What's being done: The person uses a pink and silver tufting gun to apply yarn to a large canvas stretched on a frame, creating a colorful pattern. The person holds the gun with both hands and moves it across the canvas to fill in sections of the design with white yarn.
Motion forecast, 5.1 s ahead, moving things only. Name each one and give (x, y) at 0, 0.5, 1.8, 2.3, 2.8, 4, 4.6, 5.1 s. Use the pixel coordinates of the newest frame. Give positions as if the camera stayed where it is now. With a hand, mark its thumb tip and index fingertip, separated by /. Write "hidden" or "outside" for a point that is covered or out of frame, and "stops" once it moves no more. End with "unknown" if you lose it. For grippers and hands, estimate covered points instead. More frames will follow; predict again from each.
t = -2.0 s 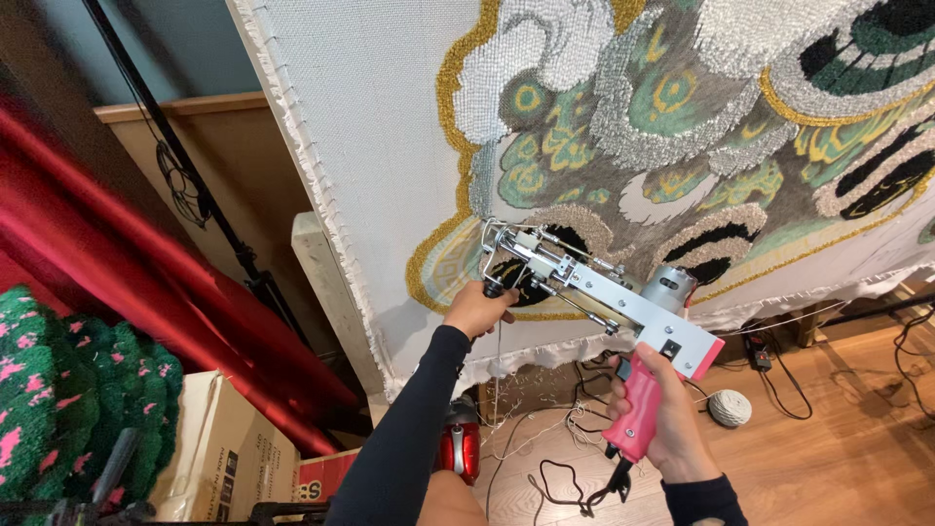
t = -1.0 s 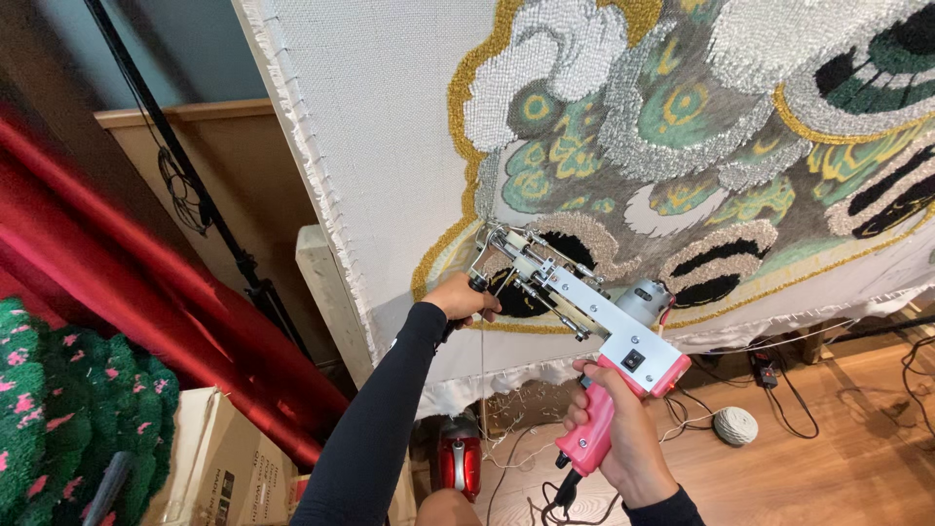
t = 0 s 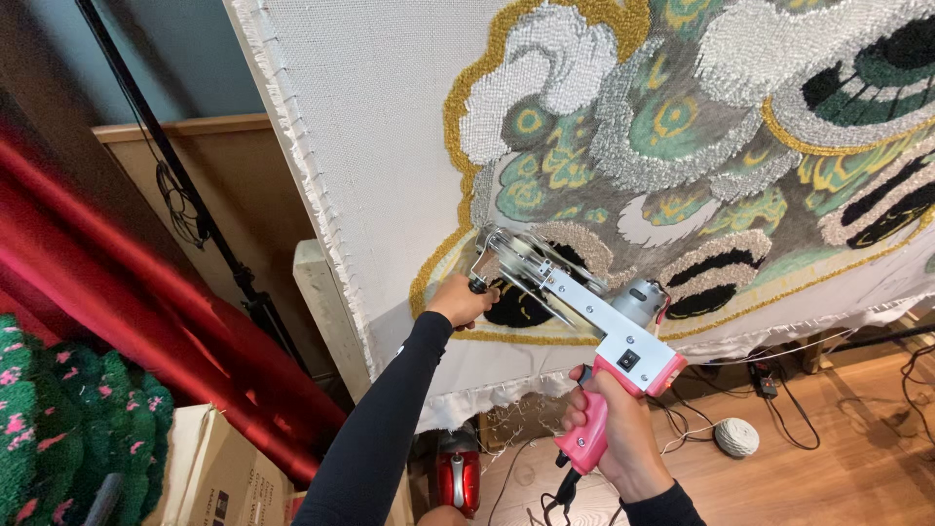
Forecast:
pink and silver tufting gun: (599, 317) (597, 319) (598, 325) (604, 318) (605, 309) (618, 287) (638, 291) (716, 328)
left hand: (499, 293)/(484, 309) (502, 287)/(485, 307) (506, 278)/(484, 288) (505, 269)/(489, 264) (503, 262)/(478, 274) (506, 239)/(482, 245) (530, 239)/(512, 252) (604, 290)/(602, 282)
right hand: (589, 380)/(576, 376) (586, 384)/(581, 372) (586, 383)/(579, 370) (592, 378)/(589, 374) (593, 370)/(588, 367) (605, 359)/(601, 352) (628, 369)/(615, 347) (739, 428)/(706, 397)

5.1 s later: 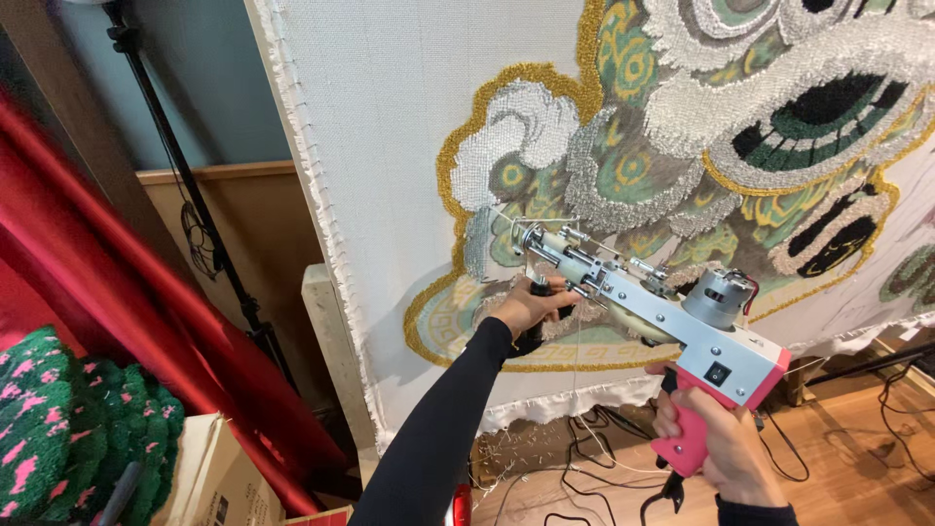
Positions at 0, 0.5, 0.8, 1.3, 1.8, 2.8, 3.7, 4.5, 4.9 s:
pink and silver tufting gun: (660, 320) (656, 352) (638, 356) (624, 355) (617, 352) (605, 344) (613, 349) (588, 331) (570, 331)
left hand: (573, 297)/(572, 292) (564, 341)/(557, 346) (549, 349)/(556, 351) (528, 346)/(534, 351) (521, 347)/(527, 352) (518, 346)/(519, 350) (524, 347)/(527, 350) (511, 332)/(506, 339) (492, 320)/(486, 332)
right hand: (678, 394)/(654, 374) (687, 425)/(654, 402) (663, 425)/(638, 406) (637, 416)/(612, 402) (626, 412)/(605, 401) (618, 401)/(594, 393) (632, 394)/(602, 398) (597, 386)/(574, 380) (557, 378)/(544, 372)

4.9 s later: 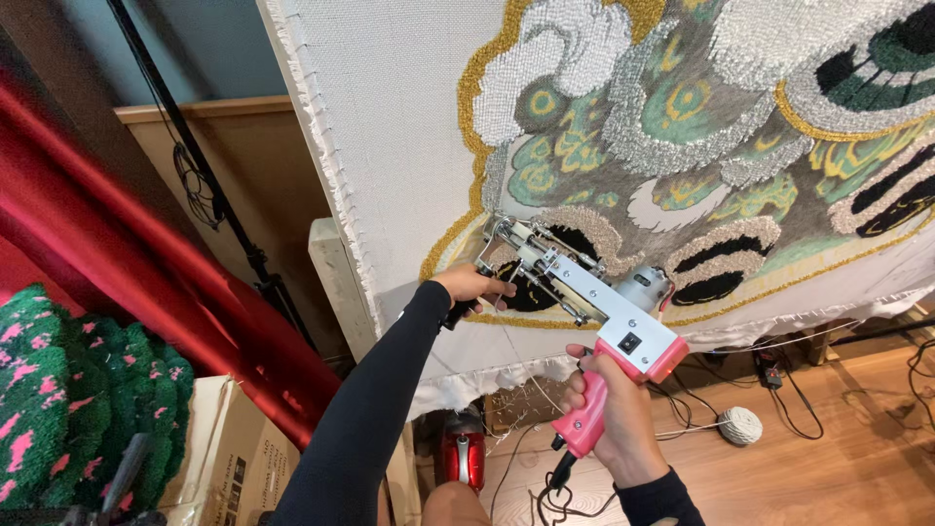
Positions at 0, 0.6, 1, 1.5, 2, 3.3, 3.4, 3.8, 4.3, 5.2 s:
pink and silver tufting gun: (603, 304) (602, 299) (602, 297) (600, 301) (596, 305) (601, 290) (602, 288) (603, 284) (611, 275) (622, 262)
left hand: (513, 287)/(505, 299) (508, 277)/(501, 288) (509, 274)/(502, 286) (511, 270)/(503, 282) (508, 264)/(501, 261) (510, 244)/(493, 259) (508, 239)/(496, 252) (511, 237)/(498, 246) (515, 225)/(501, 242) (517, 215)/(503, 230)
right hand: (588, 361)/(572, 352) (588, 355)/(575, 354) (590, 355)/(579, 353) (586, 356)/(582, 355) (583, 360)/(582, 354) (590, 345)/(589, 338) (591, 342)/(590, 336) (592, 339)/(591, 334) (602, 334)/(598, 323) (608, 323)/(605, 321)

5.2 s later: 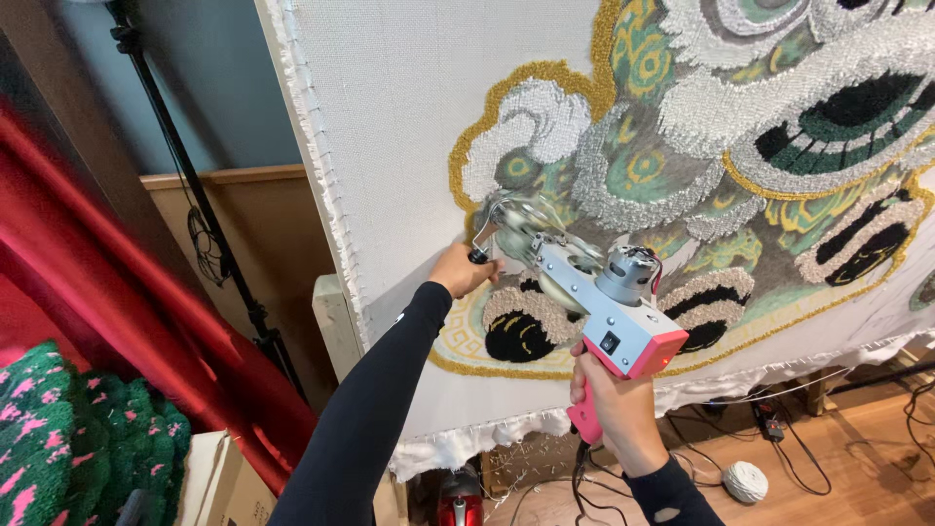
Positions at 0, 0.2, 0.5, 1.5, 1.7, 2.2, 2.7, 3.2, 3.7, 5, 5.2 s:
pink and silver tufting gun: (595, 301) (596, 299) (594, 297) (689, 297) (705, 311) (695, 334) (736, 346) (710, 334) (644, 252) (529, 352) (533, 360)
left hand: (502, 263)/(491, 277) (504, 260)/(491, 274) (502, 260)/(489, 275) (590, 283)/(592, 293) (602, 300)/(604, 308) (586, 327)/(589, 328) (625, 344)/(626, 353) (602, 353)/(609, 357) (559, 323)/(574, 328) (461, 395)/(466, 398) (461, 399)/(455, 416)
right hand: (582, 355)/(580, 353) (584, 356)/(580, 350) (583, 355)/(579, 351) (713, 372)/(687, 353) (739, 379)/(711, 361) (745, 395)/(711, 384) (788, 405)/(757, 387) (761, 389)/(729, 380) (595, 428)/(584, 423) unknown

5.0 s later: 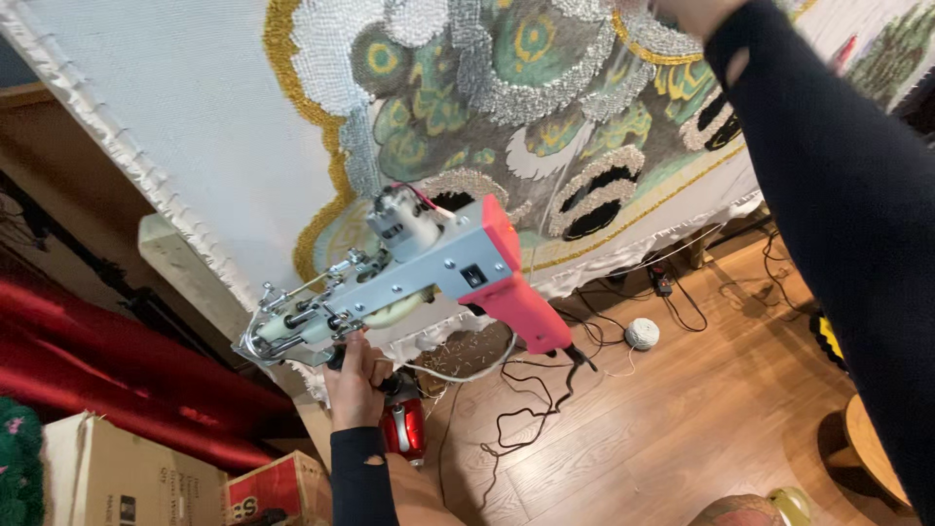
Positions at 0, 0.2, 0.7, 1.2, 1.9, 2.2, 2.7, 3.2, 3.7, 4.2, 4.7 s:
pink and silver tufting gun: (424, 275) (429, 282) (497, 253) (539, 258) (559, 252) (560, 250) (564, 251) (563, 259) (541, 264) (527, 257) (518, 251)
left hand: (356, 333)/(364, 336) (357, 337)/(354, 356) (412, 314)/(414, 315) (454, 309)/(460, 317) (461, 297)/(467, 306) (460, 295)/(465, 307) (462, 300)/(469, 305) (457, 276)/(459, 289) (448, 270)/(441, 289) (439, 264)/(430, 283) (428, 255)/(420, 274)

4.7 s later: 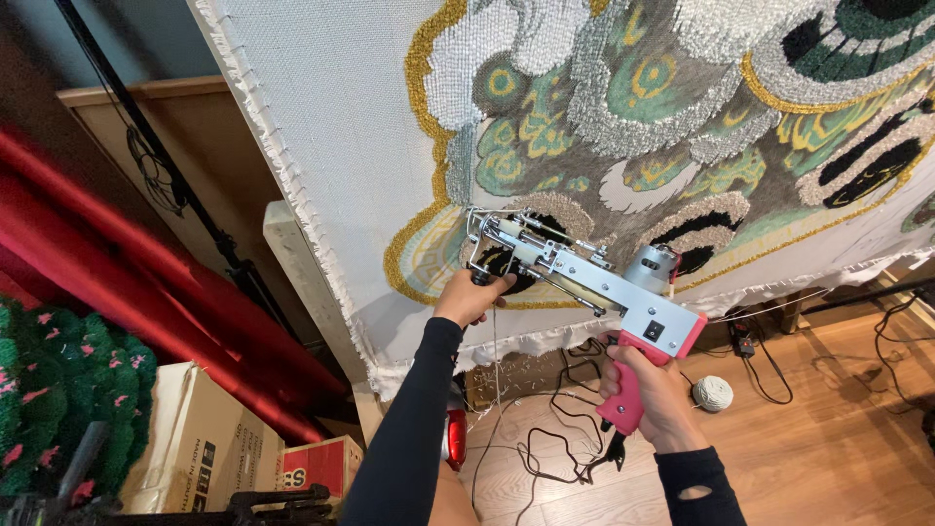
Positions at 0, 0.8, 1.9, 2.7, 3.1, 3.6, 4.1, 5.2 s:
pink and silver tufting gun: (611, 292) (559, 292) (569, 289) (639, 306) (644, 311) (624, 313) (611, 301) (571, 285)
left hand: (514, 278)/(501, 294) (476, 262)/(451, 277) (486, 259)/(465, 271) (541, 282)/(539, 277) (542, 288)/(544, 283) (525, 298)/(531, 304) (515, 292)/(519, 299) (478, 261)/(471, 271)
right hand: (615, 350)/(605, 341) (544, 349)/(533, 343) (555, 353)/(549, 345) (643, 379)/(620, 358) (649, 390)/(625, 367) (631, 385)/(607, 369) (616, 372)/(593, 358) (551, 348)/(546, 344)

